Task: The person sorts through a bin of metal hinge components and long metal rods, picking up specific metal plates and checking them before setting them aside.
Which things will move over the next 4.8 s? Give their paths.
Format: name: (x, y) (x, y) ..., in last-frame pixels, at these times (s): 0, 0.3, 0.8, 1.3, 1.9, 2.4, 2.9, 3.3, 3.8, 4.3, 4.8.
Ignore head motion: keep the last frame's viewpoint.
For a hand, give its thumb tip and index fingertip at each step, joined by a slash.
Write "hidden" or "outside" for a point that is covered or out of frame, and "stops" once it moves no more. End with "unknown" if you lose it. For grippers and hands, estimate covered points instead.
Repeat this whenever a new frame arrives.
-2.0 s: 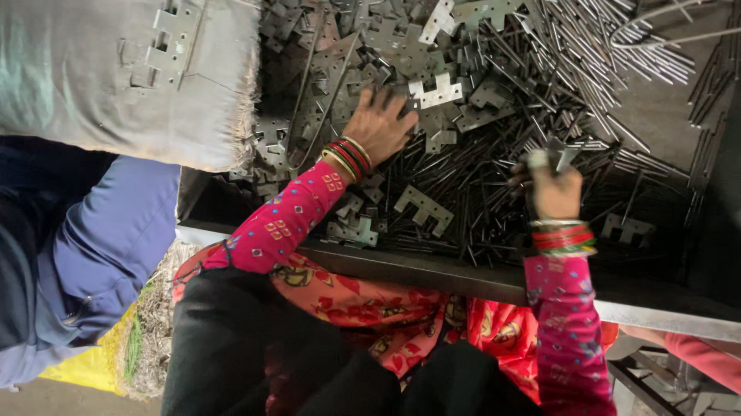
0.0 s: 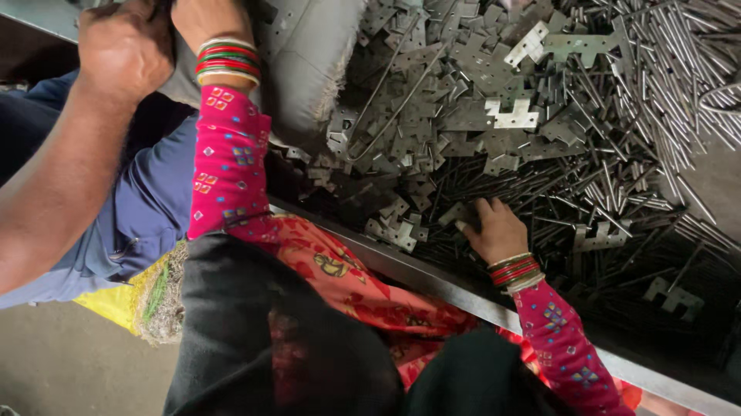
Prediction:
notched metal hinge plate: (459, 215) (474, 215) (604, 204) (535, 188) (524, 174) (672, 189) (522, 167) (520, 151) (397, 5) (315, 2) outside
shiny metal hinge plate: (512, 113) (512, 113) (516, 106) (536, 132) (490, 178) (476, 154) (517, 170) (520, 155) (389, 10) outside outside
notched metal hinge plate: hidden hidden hidden hidden hidden hidden hidden hidden (622, 205) (604, 206) (660, 230)
left hand: (246, 2)/outside (332, 21)/(328, 22) (510, 134)/(525, 113) (538, 141)/(531, 125) (498, 174)/(499, 160) (481, 136)/(485, 130) (505, 202)/(507, 161) (494, 171)/(505, 141) (360, 54)/(367, 34) unknown
right hand: (462, 226)/(479, 207) (465, 223)/(487, 210) (619, 192)/(593, 182) (531, 194)/(542, 181) (523, 189)/(531, 170) (657, 169)/(658, 165) (529, 184)/(522, 169) (570, 216)/(599, 219) (604, 206)/(618, 209) (577, 202)/(595, 199) (711, 226)/(661, 204)

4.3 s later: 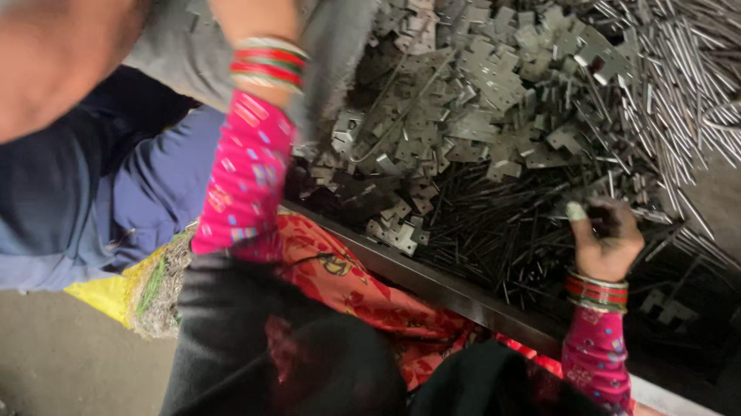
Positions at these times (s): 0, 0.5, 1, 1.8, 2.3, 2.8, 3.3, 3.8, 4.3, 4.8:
notched metal hinge plate: (316, 7) (239, 3) (239, 3) (239, 3) (239, 3) (239, 3) (239, 3) hidden hidden hidden
shiny metal hinge plate: (294, 4) outside outside outside outside outside outside hidden hidden hidden
shiny metal hinge plate: hidden (476, 124) (499, 126) (486, 191) (509, 182) (511, 182) (514, 184) (515, 184) (536, 186) (557, 164)
notched metal hinge plate: (600, 213) (658, 237) (541, 198) (535, 188) (521, 185) (530, 183) (545, 203) (597, 239) (545, 181) (566, 161)
notched metal hinge plate: (669, 307) (669, 307) (669, 307) (669, 307) (669, 307) (669, 307) (669, 307) (669, 307) (669, 307) (678, 289)
right hand: (573, 208)/(590, 206) (704, 234)/(655, 211) (520, 197)/(543, 197) (511, 185)/(533, 188) (507, 190)/(527, 182) (524, 192)/(533, 188) (534, 217)/(545, 208) (583, 223)/(583, 211) (549, 236)/(568, 220) (627, 287)/(662, 280)

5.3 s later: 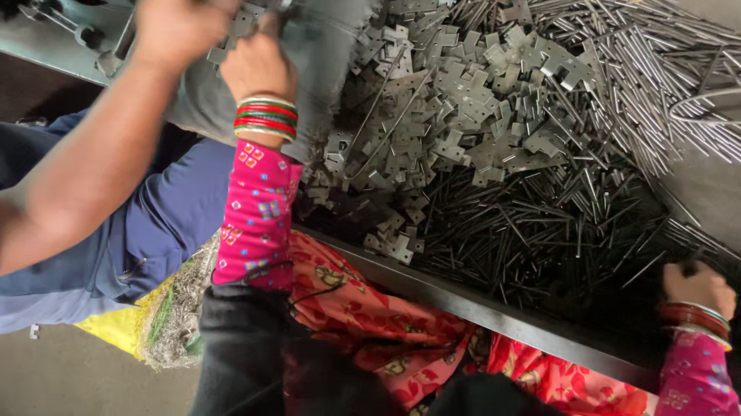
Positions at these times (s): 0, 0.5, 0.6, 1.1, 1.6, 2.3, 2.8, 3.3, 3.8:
notched metal hinge plate: (255, 18) (272, 52) (272, 52) (272, 52) (272, 52) hidden hidden hidden hidden
notched metal hinge plate: (692, 266) outside outside (618, 223) (529, 205) (524, 218) (353, 57) (239, 59) hidden
notched metal hinge plate: hidden hidden (470, 139) (497, 177) (470, 166) (517, 203) (351, 51) (227, 61) hidden
notched metal hinge plate: hidden hidden hidden hidden hidden hidden hidden (617, 256) (700, 286)
left hand: (272, 50)/(274, 25) (432, 131)/(436, 114) (462, 155)/(471, 141) (499, 183)/(504, 160) (475, 134)/(487, 150) (497, 220)/(507, 202) (345, 63)/(347, 41) (333, 56)/(318, 57) (478, 166)/(480, 154)
right hand: (662, 264)/(688, 265) outside outside (608, 230)/(614, 207) (524, 217)/(533, 205) (524, 246)/(525, 222) (554, 312)/(566, 279) (652, 273)/(664, 269) (681, 280)/(691, 258)

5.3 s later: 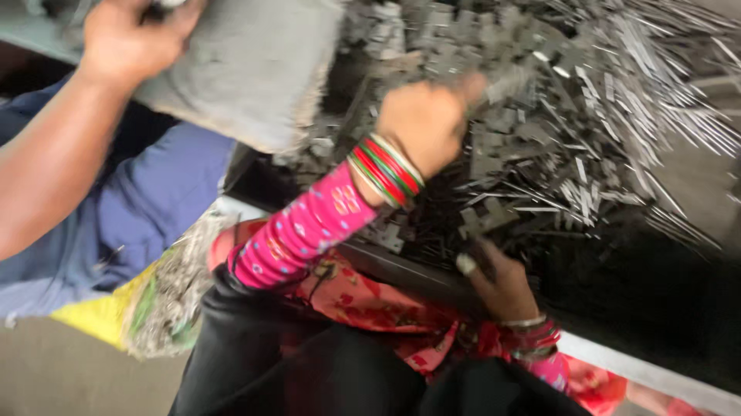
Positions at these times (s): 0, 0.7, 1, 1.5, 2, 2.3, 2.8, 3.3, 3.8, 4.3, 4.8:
notched metal hinge plate: (500, 88) (246, 29) hidden hidden hidden hidden hidden hidden hidden hidden hidden
notched metal hinge plate: (487, 217) (487, 217) (487, 217) (487, 217) (487, 217) (498, 203) (445, 155) (422, 134) stops
shiny metal hinge plate: hidden hidden hidden hidden hidden hidden hidden hidden (559, 109) (484, 172) (487, 196)
left hand: (444, 122)/(464, 90) (403, 77)/(386, 55) (454, 233)/(459, 208) (439, 248)/(450, 223) (459, 233)/(468, 219) (492, 220)/(501, 204) (455, 173)/(454, 158) (534, 155)/(572, 101) (542, 126)/(549, 116) (462, 180)/(457, 168) (470, 197)/(471, 187)
right hand: (468, 259)/(474, 236) (456, 256)/(466, 243) (479, 256)/(488, 245) (487, 255)/(503, 238) (485, 252)/(498, 242) (491, 254)/(501, 250) (496, 260)/(505, 259) (484, 265)/(498, 253) (482, 263)/(492, 252) (492, 254)/(501, 249) (509, 193)/(511, 182)

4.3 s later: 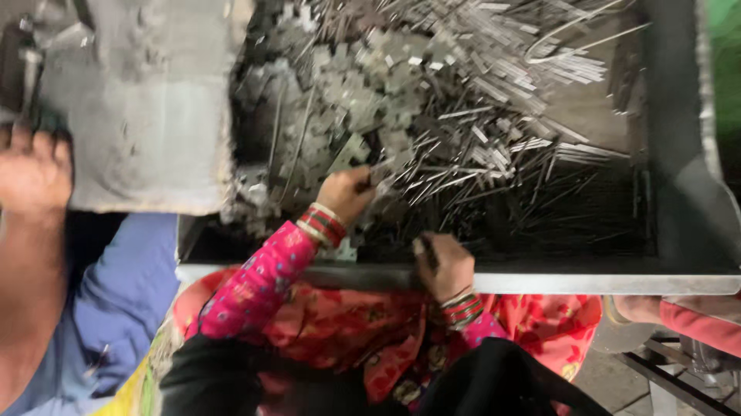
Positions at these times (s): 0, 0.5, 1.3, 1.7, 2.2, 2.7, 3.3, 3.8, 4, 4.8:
shiny metal hinge plate: (388, 176) (390, 196) (399, 212) (387, 176) (385, 168) (396, 177) (324, 117) (147, 97) (132, 126) hidden
notched metal hinge plate: hidden hidden (445, 180) (444, 185) (473, 199) (458, 197) (335, 97) (152, 94) (142, 120) hidden
left hand: (377, 189)/(370, 180) (385, 201)/(383, 193) (392, 216)/(391, 207) (383, 179)/(375, 167) (379, 169)/(380, 156) (401, 186)/(396, 165) (313, 146)/(320, 127) (166, 116)/(134, 101) (268, 130)/(244, 122) (371, 235)/(368, 225)
right hand: (418, 243)/(424, 236) (410, 187)/(409, 177) (434, 179)/(441, 184) (428, 188)/(434, 185) (470, 182)/(463, 182) (461, 177)/(444, 175) (387, 247)/(386, 228) (368, 251)/(374, 244) (370, 244)/(375, 240) (378, 248)/(380, 234)

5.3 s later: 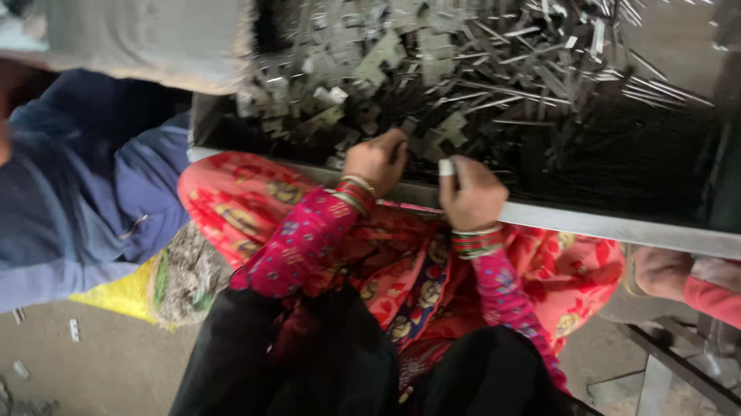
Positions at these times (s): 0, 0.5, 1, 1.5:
right hand: (447, 162)/(454, 159) (444, 159)/(450, 161) (440, 171)/(448, 173) (432, 171)/(445, 175)

